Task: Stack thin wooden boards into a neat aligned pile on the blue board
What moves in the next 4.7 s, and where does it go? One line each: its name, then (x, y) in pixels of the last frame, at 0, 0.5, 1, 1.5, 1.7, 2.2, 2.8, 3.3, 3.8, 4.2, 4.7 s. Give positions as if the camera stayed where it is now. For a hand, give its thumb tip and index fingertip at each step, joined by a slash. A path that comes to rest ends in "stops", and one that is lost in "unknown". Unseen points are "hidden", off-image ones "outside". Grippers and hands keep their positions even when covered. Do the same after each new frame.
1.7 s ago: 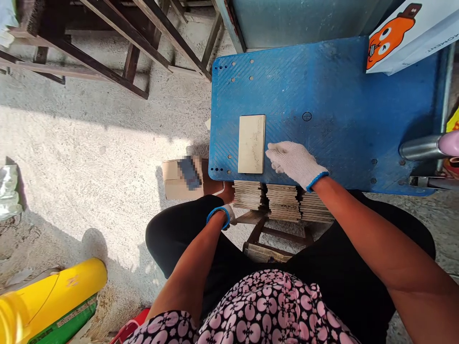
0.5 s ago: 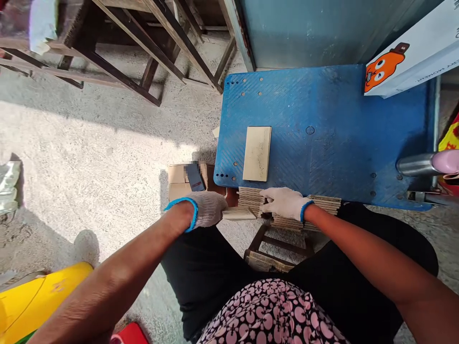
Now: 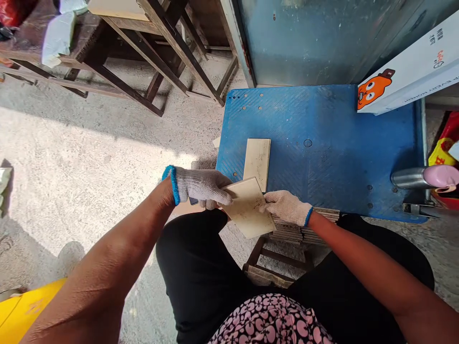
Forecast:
thin pale wooden board: (248, 207) (259, 170) (263, 162) (253, 158) (253, 157) (257, 153) (258, 154) (259, 159) stops
left hand: (228, 195)/(228, 191) (273, 191)/(257, 174) (287, 183)/(261, 166) (264, 177)/(239, 162) (265, 176)/(238, 161) (269, 172)/(241, 158) (269, 173)/(242, 158) (257, 190)/(244, 176) (257, 252)/(254, 234) (260, 252)/(254, 230) (257, 251)/(254, 229)
right hand: (262, 209)/(261, 210) (275, 176)/(278, 182) (280, 162)/(282, 171) (289, 147)/(287, 151) (289, 145)/(287, 150) (291, 145)/(287, 152) (289, 148)/(286, 153) (291, 148)/(289, 154) (285, 152)/(283, 158) (287, 153)/(286, 161) (284, 156)/(284, 161)

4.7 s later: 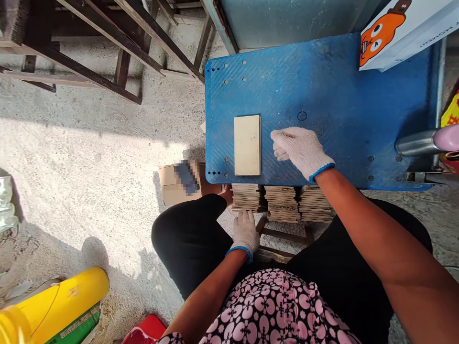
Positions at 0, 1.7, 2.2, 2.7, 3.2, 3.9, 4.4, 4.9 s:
thin pale wooden board: hidden (230, 212) (240, 183) (254, 151) (249, 146) (245, 143) stops
left hand: (255, 233)/(251, 213) (216, 208)/(217, 210) unknown
right hand: (270, 135)/(271, 141) (249, 217)/(242, 211) (255, 180)/(260, 186) (269, 152)/(276, 161) (273, 134)/(271, 138) (281, 127)/(278, 134) (283, 130)/(279, 137) (281, 129)/(278, 139)

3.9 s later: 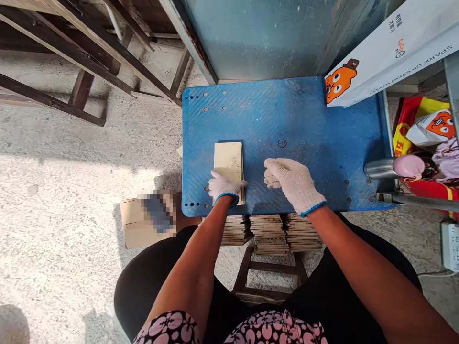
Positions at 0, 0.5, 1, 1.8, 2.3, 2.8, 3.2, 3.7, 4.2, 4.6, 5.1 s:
thin pale wooden board: hidden hidden hidden hidden hidden (244, 249) (241, 251) (214, 249) (235, 214) (243, 184) (238, 181)
left hand: (243, 185)/(211, 173) (245, 184)/(212, 174) (237, 207)/(223, 194) (239, 274)/(238, 250) (235, 264)/(237, 254) (234, 261)/(235, 261) (229, 264)/(233, 263) unknown
right hand: (266, 163)/(263, 168) (268, 166)/(264, 172) (266, 166)/(264, 174) (261, 169)/(262, 176) (261, 173)/(260, 177) (260, 176)/(259, 180) (256, 192)/(258, 200) (230, 254)/(221, 245) (246, 204)/(247, 210) (255, 177)/(258, 186) (256, 165)/(255, 168)

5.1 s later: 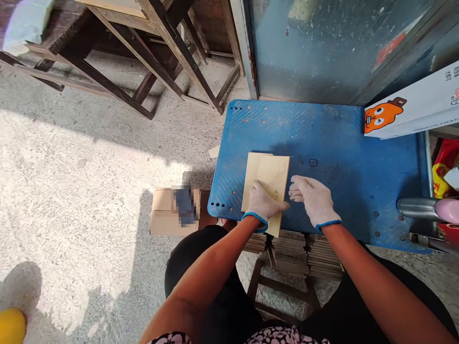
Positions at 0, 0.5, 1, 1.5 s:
thin pale wooden board: (270, 191) (254, 183) (254, 180) (257, 180)
left hand: (288, 208)/(262, 186) (269, 193)/(241, 177) (268, 191)/(242, 171) (272, 189)/(244, 170)
right hand: (296, 180)/(292, 182) (315, 170)/(310, 173) (316, 169)/(311, 171) (311, 170)/(307, 173)

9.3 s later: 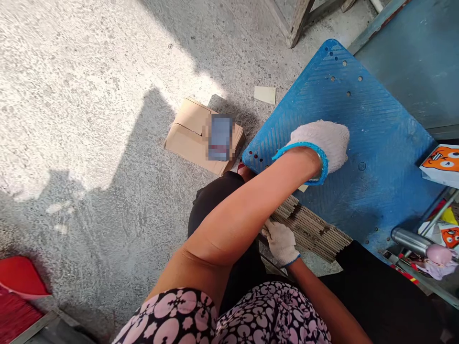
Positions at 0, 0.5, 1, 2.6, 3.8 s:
thin pale wooden board: (264, 232) (278, 220) (351, 180) (323, 155) (329, 154)
right hand: (265, 230)/(266, 227) (294, 221)/(287, 215) (384, 176)/(382, 173) (322, 159)/(318, 164) unknown

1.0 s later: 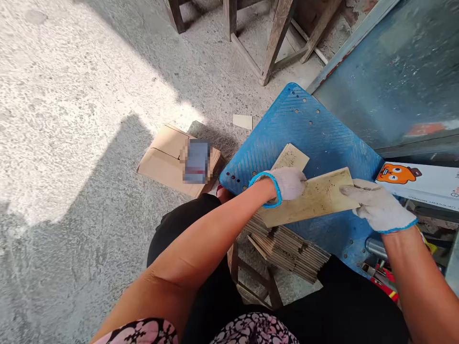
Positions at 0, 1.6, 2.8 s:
thin pale wooden board: (310, 198) (292, 175) (296, 175)
left hand: (303, 185)/(301, 191) (289, 172)/(284, 167) (357, 263)/(340, 259)
right hand: (339, 192)/(339, 189) (294, 178)/(292, 183) unknown

